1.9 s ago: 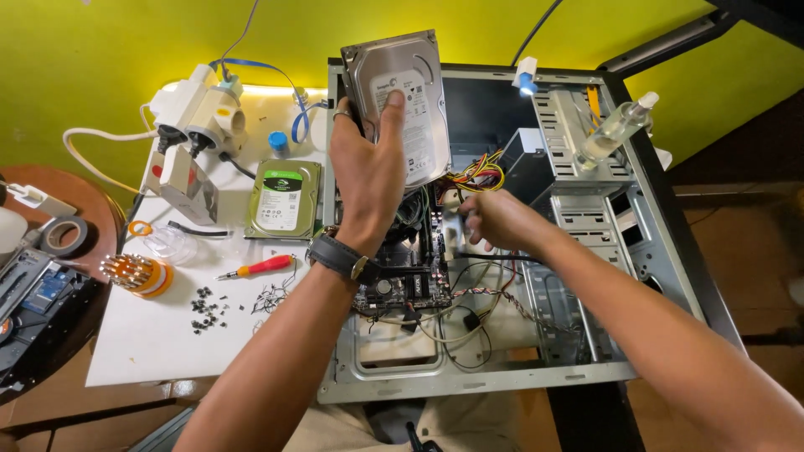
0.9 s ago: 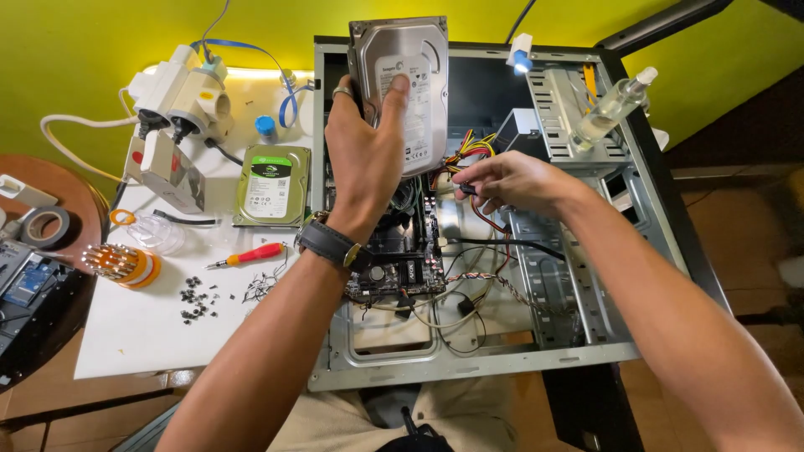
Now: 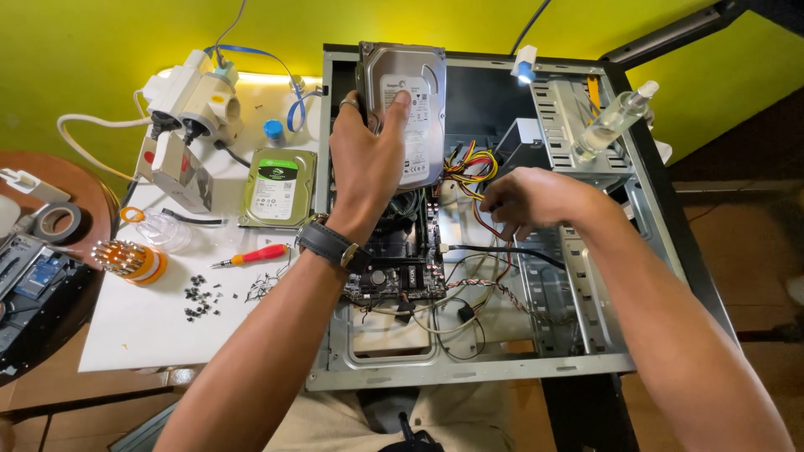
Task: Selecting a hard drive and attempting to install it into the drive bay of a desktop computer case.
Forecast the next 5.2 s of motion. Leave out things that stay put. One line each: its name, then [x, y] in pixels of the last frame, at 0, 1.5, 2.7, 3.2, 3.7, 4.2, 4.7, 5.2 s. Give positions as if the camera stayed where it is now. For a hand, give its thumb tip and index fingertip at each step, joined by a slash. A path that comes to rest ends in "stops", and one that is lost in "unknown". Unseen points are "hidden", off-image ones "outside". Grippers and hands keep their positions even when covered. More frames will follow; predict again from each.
silver hard drive with white label: [404, 116] [450, 158] [295, 129] [275, 186] [277, 181] [277, 175] [272, 179] [272, 179]
bundle of yellow, red and black power cables: [471, 168] hidden [460, 157] [460, 157] [460, 157] [460, 157] [460, 157] [486, 178]
left hand: [408, 94]/[358, 92] [448, 130]/[413, 123] [241, 139]/[248, 130] [238, 189]/[241, 185] [242, 181]/[253, 198] [263, 185]/[255, 198] [390, 115]/[395, 102] [479, 184]/[468, 154]
right hand: [498, 216]/[488, 211] [509, 149]/[493, 162] [308, 135]/[338, 123] [297, 175]/[312, 153] [287, 223]/[290, 220] [289, 218]/[291, 219] [494, 154]/[488, 153] [498, 172]/[481, 161]

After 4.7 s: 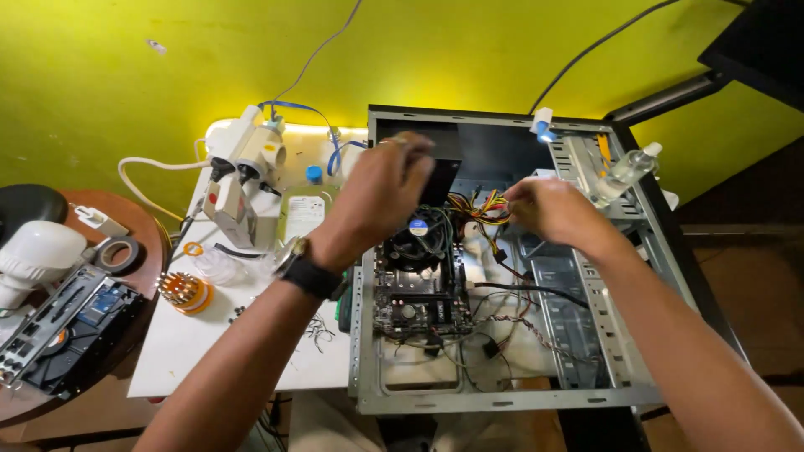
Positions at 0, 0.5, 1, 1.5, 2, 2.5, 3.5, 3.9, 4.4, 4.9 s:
bundle of yellow, red and black power cables: [484, 208] [503, 223] [475, 207] [462, 209] [463, 204] [485, 201] stops
left hand: [425, 169]/[429, 157] [496, 228]/[486, 200] [466, 206]/[468, 183] [447, 202]/[462, 197] [440, 197]/[448, 184] [466, 188]/[470, 181] [458, 195]/[454, 200] [459, 199]/[458, 201] stops
right hand: [511, 202]/[506, 200] [514, 217]/[498, 206] [489, 226]/[479, 203] [460, 245]/[462, 221] [484, 239]/[475, 228] [479, 200]/[483, 210] [493, 192]/[493, 202] [489, 192]/[488, 198] [484, 215]/[487, 202] [499, 218]/[493, 196]

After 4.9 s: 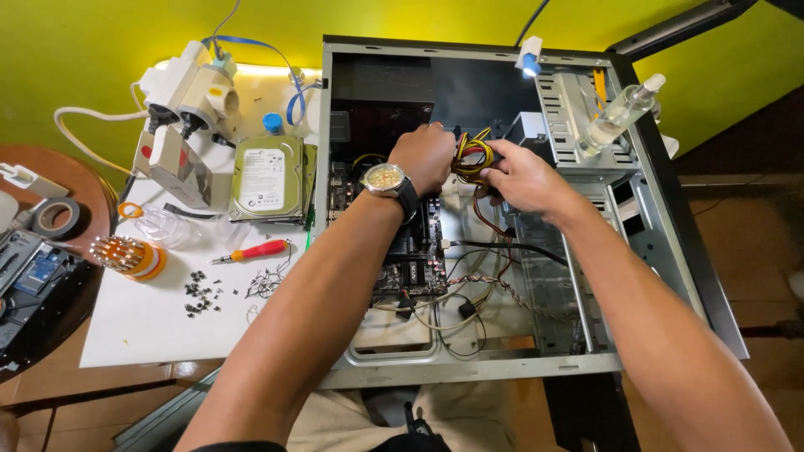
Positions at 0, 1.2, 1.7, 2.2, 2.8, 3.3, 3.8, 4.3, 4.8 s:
silver hard drive with white label: [268, 178] [268, 178] [268, 178] [268, 178] [277, 166] [269, 146] [447, 146] [496, 209] [469, 199]
left hand: [443, 158]/[438, 156] [447, 154]/[449, 148] [465, 147]/[461, 147] [266, 157]/[259, 157] [309, 187]/[257, 166] [184, 180]/[271, 150] [343, 145]/[409, 145] [464, 238]/[473, 148] [448, 215]/[434, 165]
right hand: [482, 174]/[476, 148] [487, 167]/[489, 168] [487, 171]/[490, 175] [470, 195]/[494, 208] [463, 252]/[469, 236] [463, 233]/[450, 168] [508, 180]/[510, 150] [507, 204]/[501, 156] [505, 225]/[503, 174]

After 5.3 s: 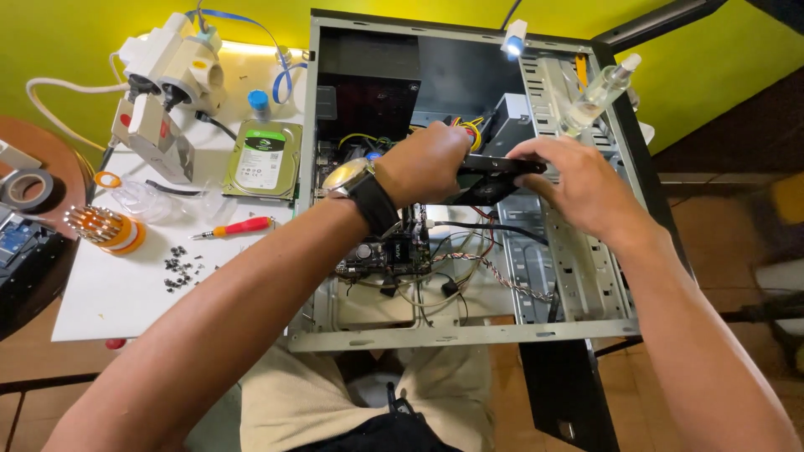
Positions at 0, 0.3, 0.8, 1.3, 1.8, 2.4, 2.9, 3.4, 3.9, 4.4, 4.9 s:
silver hard drive with white label: [487, 178] [485, 185] [481, 188] [489, 189] [488, 186] [494, 179] [508, 180] [520, 180] [517, 180] stops
left hand: [453, 185]/[459, 158] [451, 195]/[460, 173] [446, 193]/[455, 175] [457, 199]/[463, 178] [455, 198]/[460, 185] [463, 194]/[465, 176] [485, 192]/[484, 181] [503, 196]/[505, 184] [504, 196]/[511, 184] [490, 197]/[492, 183] [491, 198]/[498, 180]
right hand: [518, 182]/[511, 157] [517, 190]/[513, 165] [566, 186]/[567, 147] [601, 194]/[611, 163] [598, 197]/[606, 166] [595, 198]/[603, 166] stops

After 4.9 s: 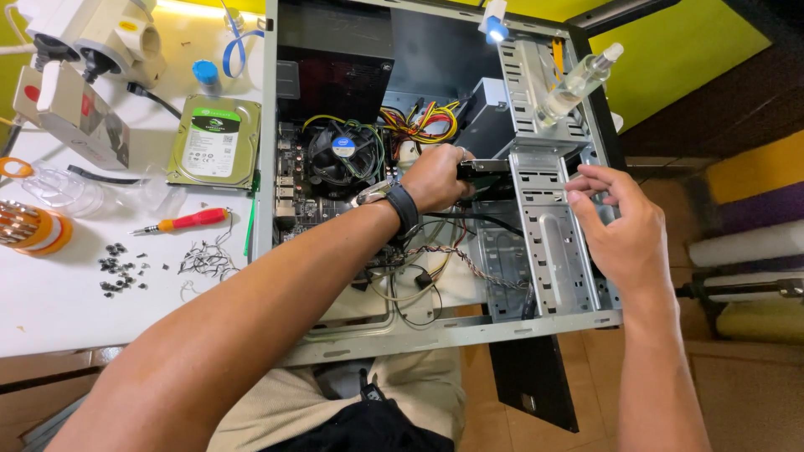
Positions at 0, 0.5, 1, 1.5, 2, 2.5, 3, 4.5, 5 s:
left hand: [465, 192]/[472, 173] [462, 193]/[487, 165] [478, 195]/[497, 168] [479, 195]/[498, 166] [498, 191]/[506, 167] [502, 190]/[509, 166] [507, 193]/[510, 176] [496, 195]/[508, 167] [494, 197]/[505, 169]
right hand: [572, 201]/[581, 173] [510, 232]/[549, 180] [527, 201]/[561, 167] [530, 206]/[570, 174] [523, 199]/[565, 166] [530, 190]/[572, 161] [557, 188]/[565, 168] [564, 186]/[565, 172] [561, 184]/[566, 174]

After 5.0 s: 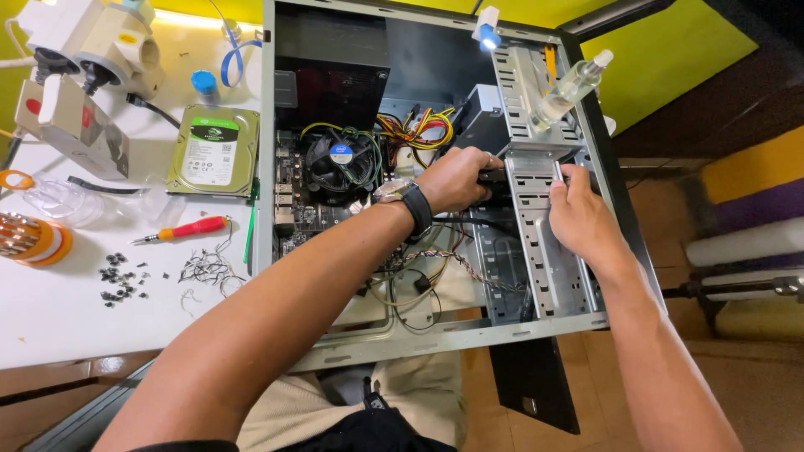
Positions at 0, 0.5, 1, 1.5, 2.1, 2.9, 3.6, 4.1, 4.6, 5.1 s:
silver hard drive with white label: [494, 180] [492, 181] [492, 179] [492, 177] [489, 183] [482, 188] [468, 189] [461, 196] stops
left hand: [493, 198]/[503, 170] [497, 194]/[508, 165] [498, 195]/[507, 172] [496, 195]/[508, 175] [476, 200]/[480, 183] [451, 196]/[450, 186] [426, 207]/[424, 193] [427, 205]/[417, 184] [430, 203]/[425, 191] [434, 212]/[425, 198]

